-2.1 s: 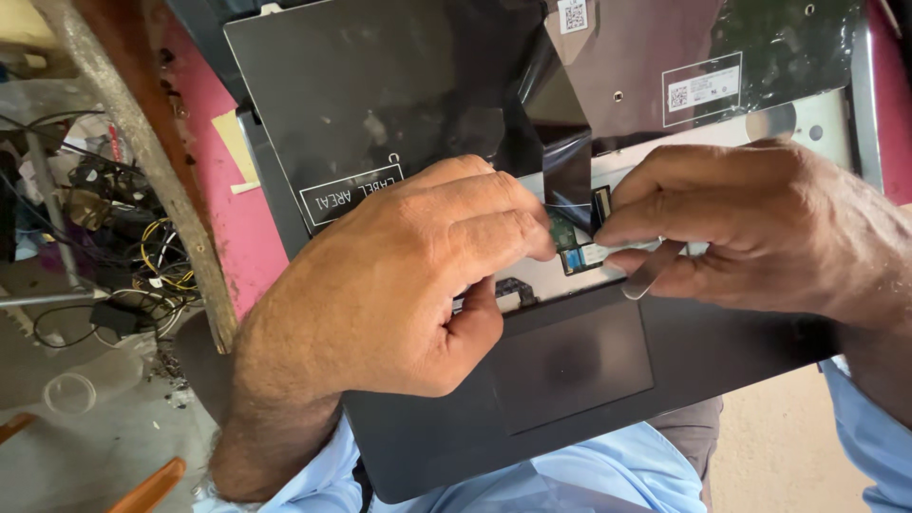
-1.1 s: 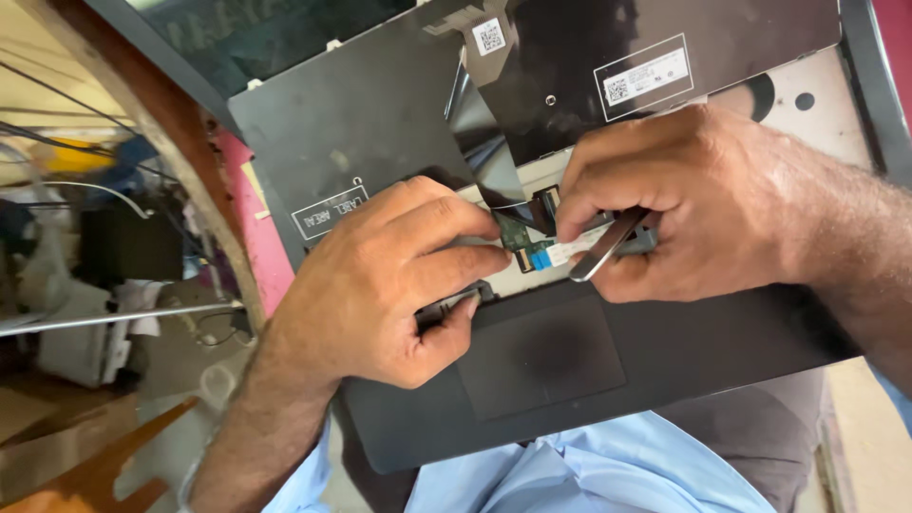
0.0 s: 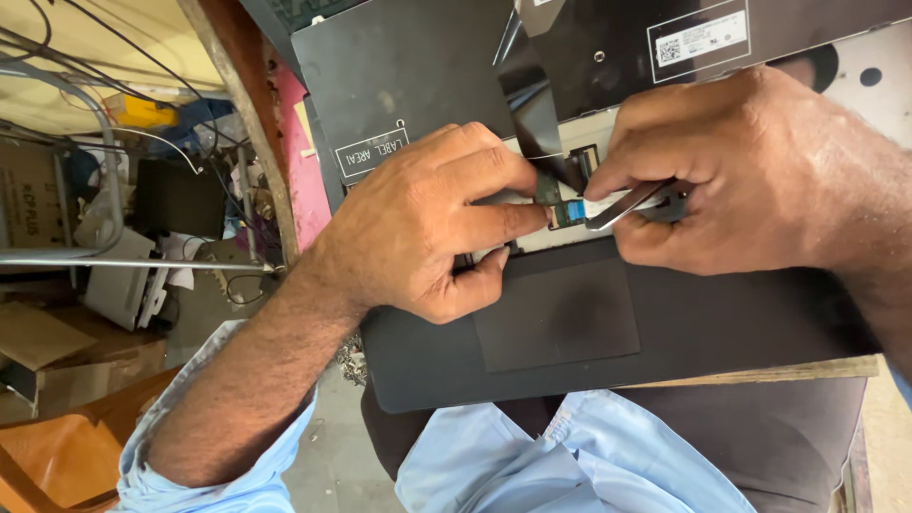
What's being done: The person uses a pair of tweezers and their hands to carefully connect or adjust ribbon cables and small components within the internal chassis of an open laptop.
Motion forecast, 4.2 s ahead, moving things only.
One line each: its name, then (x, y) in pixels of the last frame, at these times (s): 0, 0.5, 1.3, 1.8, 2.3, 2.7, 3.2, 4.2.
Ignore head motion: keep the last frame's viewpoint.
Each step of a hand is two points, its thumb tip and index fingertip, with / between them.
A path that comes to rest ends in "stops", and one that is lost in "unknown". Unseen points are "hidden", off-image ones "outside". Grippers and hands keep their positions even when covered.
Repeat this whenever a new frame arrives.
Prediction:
metal tweezers: (638, 198) (631, 208) (632, 216) (634, 211) (626, 199) (612, 186) (612, 200) (611, 258)
white ribbon cable with blue tip: (598, 207) (590, 210) (582, 218) (587, 217) (583, 212) (567, 198) (566, 193) (576, 219)
left hand: (491, 258)/(539, 221) (492, 257)/(531, 226) (481, 261)/(522, 229) (477, 262)/(516, 231) (480, 229)/(479, 222) (491, 223)/(499, 212) (498, 198)/(522, 194) (510, 213)/(519, 189)
right hand: (632, 217)/(612, 193) (634, 225)/(603, 199) (623, 223)/(592, 207) (625, 225)/(589, 202) (617, 218)/(588, 198) (604, 209)/(575, 192) (612, 208)/(580, 192) (635, 249)/(594, 228)

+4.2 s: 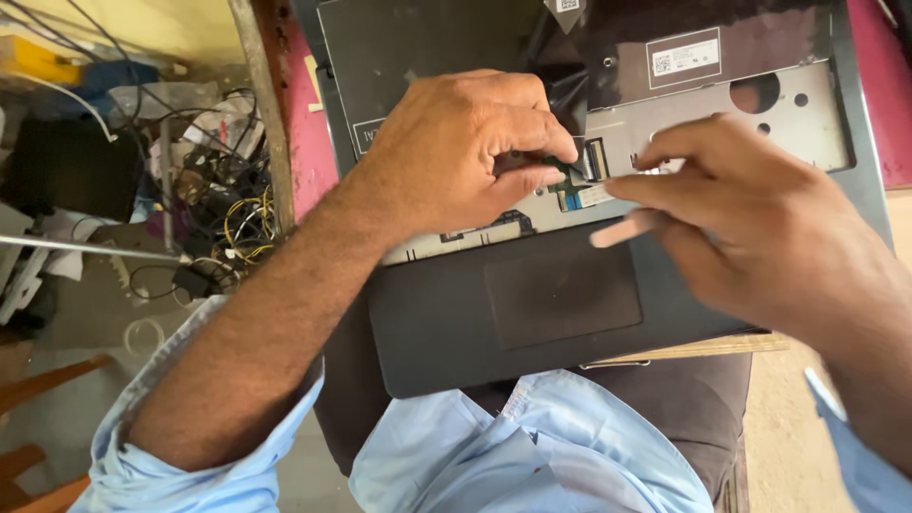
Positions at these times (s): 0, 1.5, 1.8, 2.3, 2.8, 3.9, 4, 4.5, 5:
metal tweezers: (641, 224) (653, 199) (701, 185) (639, 280) (624, 282) (610, 274) (609, 274) (616, 280) hidden
right hand: (661, 217)/(630, 195) (619, 208)/(612, 179) (661, 196)/(651, 148) (623, 290)/(621, 254) (613, 284)/(605, 251) (595, 281)/(595, 259) (595, 282)/(596, 260) (606, 286)/(600, 258) (656, 224)/(666, 188)

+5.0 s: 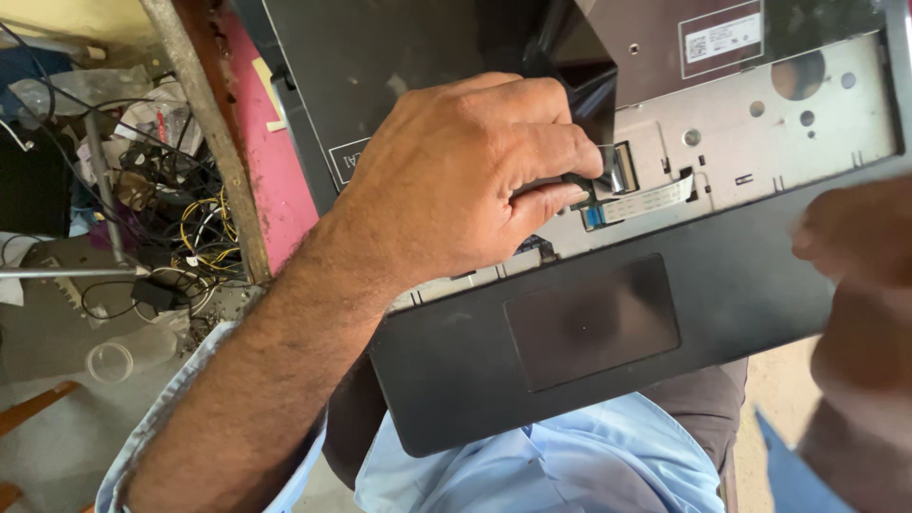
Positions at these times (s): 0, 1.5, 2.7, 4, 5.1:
metal tweezers: hidden (675, 225) (683, 329) (664, 337) (634, 349)
white ribbon cable with blue tip: (643, 202) (629, 213) (643, 205) (634, 220) (628, 239)
left hand: (582, 209)/(586, 173) (585, 205)/(596, 172) (589, 203)/(596, 167) (578, 215)/(587, 182) (588, 211)/(617, 197)
right hand: (704, 232)/(718, 193) (634, 231)/(637, 200) (652, 312)/(649, 236) (628, 302)/(656, 215) (608, 309)/(610, 249)

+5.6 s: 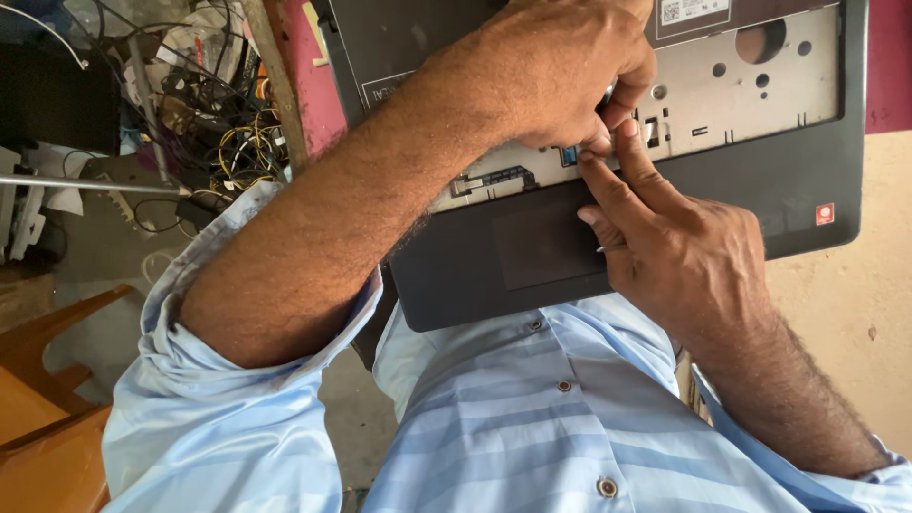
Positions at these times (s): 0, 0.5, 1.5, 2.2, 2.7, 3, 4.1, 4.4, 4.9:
metal tweezers: (601, 249) (621, 250) (626, 206) (625, 207) (622, 203) (637, 208) (594, 143) stops
white ribbon cable with blue tip: (610, 144) (610, 144) (613, 138) (613, 136) (612, 135) (614, 135) (565, 147) stops
left hand: (596, 158)/(602, 117) (584, 160)/(597, 117) (605, 155)/(595, 119) (613, 152)/(600, 119) (614, 147)/(600, 120) (614, 147)/(605, 116) (223, 268)/(217, 263) (353, 297)/(339, 287) (394, 291)/(369, 275)
right hand: (579, 214)/(584, 160) (592, 218)/(596, 169) (610, 205)/(628, 186) (609, 201)/(625, 184) (605, 197)/(620, 185) (627, 197)/(642, 192) (575, 159)/(578, 128) stops

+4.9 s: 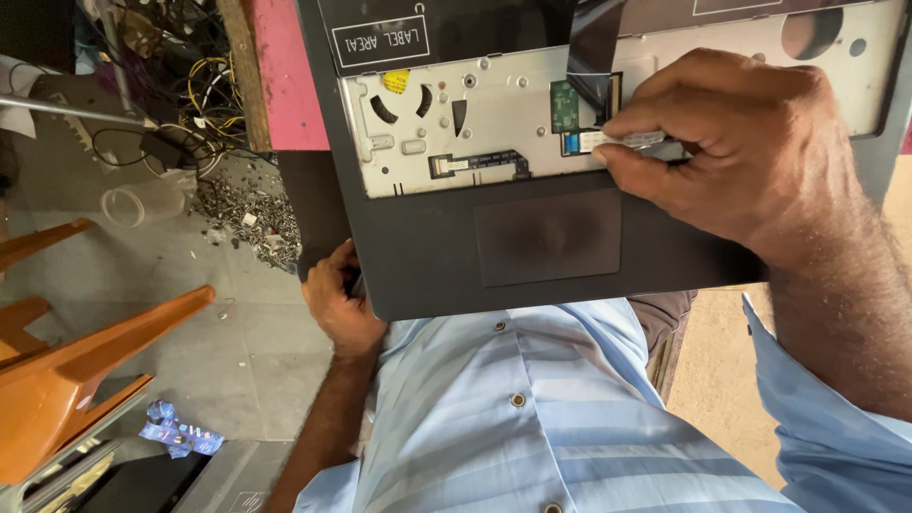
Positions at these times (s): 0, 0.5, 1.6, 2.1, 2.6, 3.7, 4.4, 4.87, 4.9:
metal tweezers: (641, 140) (646, 143) (650, 157) (663, 156) (697, 119) (674, 98) (668, 102) (648, 91) (644, 89)
white ribbon cable with blue tip: (596, 141) (598, 142) (598, 149) (590, 150) (614, 149) (601, 141) (601, 145) (586, 141) (583, 140)
left hand: (383, 262)/(356, 241) (382, 264)/(354, 242) (385, 262)/(359, 245) (384, 260)/(359, 243) (384, 257)/(361, 241) (382, 252)/(352, 228) (382, 253)/(353, 227) (363, 281)/(336, 269) (360, 288)/(333, 279)
right hand: (606, 151)/(623, 124) (604, 153)/(629, 127) (599, 159)/(620, 134) (602, 164)/(609, 142) (654, 120)/(657, 101) (629, 128)/(637, 116) (623, 139)/(638, 124) (608, 131)/(632, 116) (607, 131)/(632, 116)

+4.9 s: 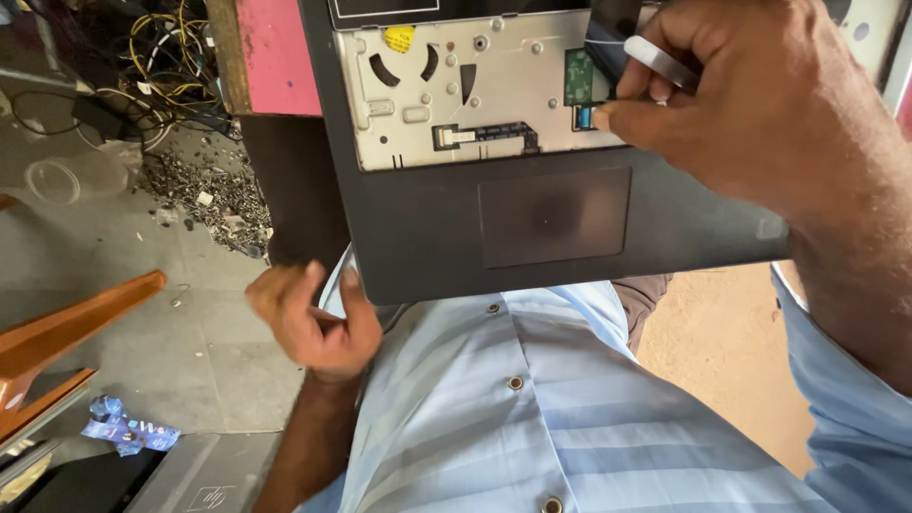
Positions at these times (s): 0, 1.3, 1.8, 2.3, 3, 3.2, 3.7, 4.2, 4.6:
metal tweezers: (663, 64) (725, 134) (715, 138) (714, 137) (720, 134) (849, 136) (678, 120) (680, 111) (685, 113)
white ribbon cable with blue tip: (596, 117) (640, 110) (640, 110) (640, 110) (640, 110) (640, 110) (599, 114) stops
left hand: (344, 274)/(317, 263) (601, 226)/(550, 131) (600, 224)/(553, 125) (600, 225)/(552, 128) (603, 223)/(552, 129) (603, 220)/(552, 128) (595, 222)/(545, 125) stops
right hand: (620, 108)/(648, 92) (708, 111)/(700, 125) (702, 116)/(697, 133) (705, 120)/(698, 126) (708, 115)/(693, 135) (789, 109)/(741, 119) (639, 140)/(610, 123) (635, 124)/(608, 121) (637, 126)/(611, 122)

